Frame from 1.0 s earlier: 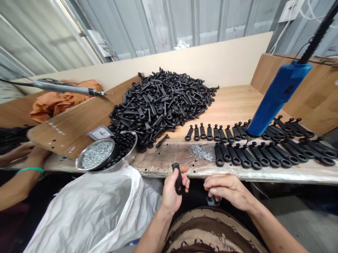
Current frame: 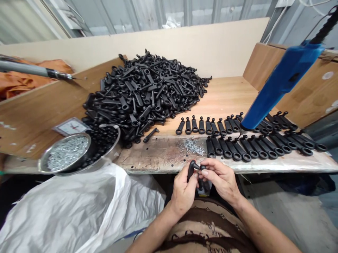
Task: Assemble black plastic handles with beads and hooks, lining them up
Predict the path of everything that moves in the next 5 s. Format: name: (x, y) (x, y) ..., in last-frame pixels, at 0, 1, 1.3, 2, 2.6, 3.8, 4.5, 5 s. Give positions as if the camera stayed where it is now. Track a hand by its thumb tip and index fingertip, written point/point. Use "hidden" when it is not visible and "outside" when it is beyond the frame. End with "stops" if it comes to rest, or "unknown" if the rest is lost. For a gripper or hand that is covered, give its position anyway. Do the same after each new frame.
black plastic handle: (192, 170) (172, 145) (170, 125) (173, 126) stops
black plastic handle: (151, 135) (151, 135) (150, 133) (126, 134) (125, 141) hidden (144, 138) (147, 141)
handful of black beads: hidden hidden hidden hidden hidden (104, 143) (156, 137) hidden
small black bead: (203, 167) (175, 138) (175, 130) (174, 119) stops
left hand: (196, 174)/(197, 164) (174, 150)/(171, 136) (148, 135)/(144, 130) (125, 137)/(126, 136) (124, 142)/(126, 139) (150, 145)/(154, 136) (144, 138)/(145, 136) (152, 141)/(151, 139)
right hand: (204, 172)/(200, 167) (175, 140)/(173, 141) (170, 115)/(174, 118) (156, 131)/(156, 132) (190, 141)/(189, 146) (104, 145)/(105, 143) (154, 138)/(154, 139) (159, 148)/(160, 148)

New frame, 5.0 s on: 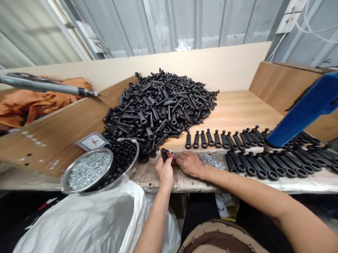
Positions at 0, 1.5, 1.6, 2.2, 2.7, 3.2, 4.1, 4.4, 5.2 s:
black plastic handle: (165, 155) (211, 197) (220, 197) (229, 199) (233, 198) (229, 176) (212, 125) stops
left hand: (171, 156)/(170, 153) (216, 201)/(214, 189) (224, 202)/(223, 188) (230, 205)/(229, 188) (235, 205)/(234, 189) (227, 183)/(228, 170) (181, 147)/(184, 144) (182, 150)/(186, 145) (177, 147)/(181, 144)
right hand: (178, 163)/(178, 163) (235, 209)/(231, 202) (237, 210)/(232, 200) (244, 208)/(240, 201) (248, 206)/(244, 200) (240, 179)/(236, 176) (207, 112)/(210, 117) (183, 125)/(186, 124) (161, 115)/(168, 118)

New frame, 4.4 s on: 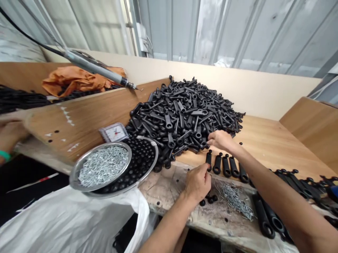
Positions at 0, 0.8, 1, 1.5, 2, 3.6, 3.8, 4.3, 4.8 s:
black plastic handle: hidden (191, 121) (195, 121) (195, 163) (201, 162) hidden (255, 154) stops
black plastic handle: hidden hidden hidden hidden hidden hidden hidden (208, 124) (200, 146)
left hand: (205, 172)/(211, 167) (201, 167)/(206, 165) (192, 157)/(193, 152) (198, 160)/(197, 155) (206, 166)/(204, 160) (214, 173)/(215, 171) (213, 173)/(215, 171) (209, 170)/(211, 167) (196, 156)/(202, 153)
right hand: (209, 142)/(211, 141) (190, 125)/(194, 130) (194, 132)/(192, 132) (215, 173)/(209, 172) (219, 170)/(214, 166) unknown

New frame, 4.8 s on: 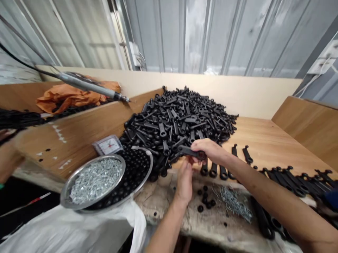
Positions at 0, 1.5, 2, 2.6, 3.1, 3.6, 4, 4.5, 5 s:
black plastic handle: (191, 152) (193, 169) (196, 170) (223, 144) (243, 151) stops
black plastic handle: hidden hidden hidden hidden hidden hidden hidden (190, 120) (185, 130)
left hand: (189, 162)/(195, 158) (196, 170)/(198, 164) (199, 172)/(202, 168) (212, 173)/(195, 153) (205, 173)/(194, 157) (200, 171)/(191, 158) (197, 170)/(194, 164) (196, 170)/(193, 163) (192, 170)/(188, 159)
right hand: (192, 149)/(191, 156) (201, 167)/(195, 167) (202, 166)/(200, 171) (223, 135)/(219, 138) (239, 143)/(241, 147) (229, 136)/(232, 139) (200, 133)/(199, 133) (197, 120)/(196, 120) (196, 128)/(195, 129)

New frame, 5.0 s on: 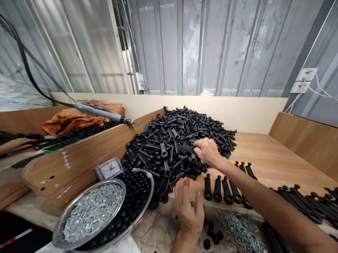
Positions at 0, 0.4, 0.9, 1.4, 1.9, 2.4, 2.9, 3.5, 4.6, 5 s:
black plastic handle: (186, 150) (194, 193) (194, 190) (202, 200) (218, 204) (202, 197) (202, 192) (200, 193) (233, 160) (230, 166)
left hand: (196, 193)/(191, 182) (195, 192)/(191, 181) (201, 194)/(197, 186) (198, 185)/(197, 187) (205, 191)/(211, 194) (205, 202)/(203, 189) (207, 194)/(205, 192) (203, 194)/(199, 182) (207, 194)/(196, 178) (201, 193)/(194, 182)
right hand: (197, 148)/(196, 149) (204, 195)/(204, 197) (228, 237)/(225, 242) (226, 208)/(220, 206) (223, 191)/(219, 190) (225, 192)/(220, 189) (208, 185)/(204, 184) (207, 187)/(205, 190) (231, 149)/(233, 153) (227, 156)/(231, 156)

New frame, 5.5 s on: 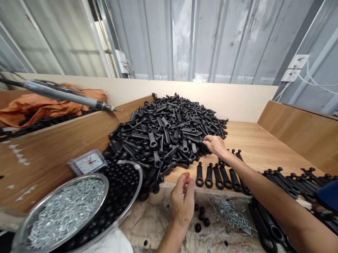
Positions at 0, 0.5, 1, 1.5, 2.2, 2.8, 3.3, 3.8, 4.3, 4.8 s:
black plastic handle: hidden (187, 130) (181, 130) (179, 184) (189, 183) (196, 182) (193, 183) (196, 184) (213, 151) (249, 159)
left hand: (192, 181)/(190, 176) (194, 186)/(196, 180) (185, 176)/(181, 170) (182, 177)/(181, 172) (198, 184)/(195, 177) (203, 190)/(203, 187) (201, 187)/(202, 183) (203, 191)/(203, 187) (206, 187)/(190, 164) (197, 183)/(189, 170)
right hand: (205, 142)/(205, 142) (190, 130)/(189, 128) (183, 137)/(186, 138) (204, 198)/(202, 201) (212, 196)/(207, 193) (204, 182)/(202, 180) (203, 182)/(199, 178) (203, 182)/(199, 180) (214, 143)/(211, 145) (246, 149)/(249, 151)

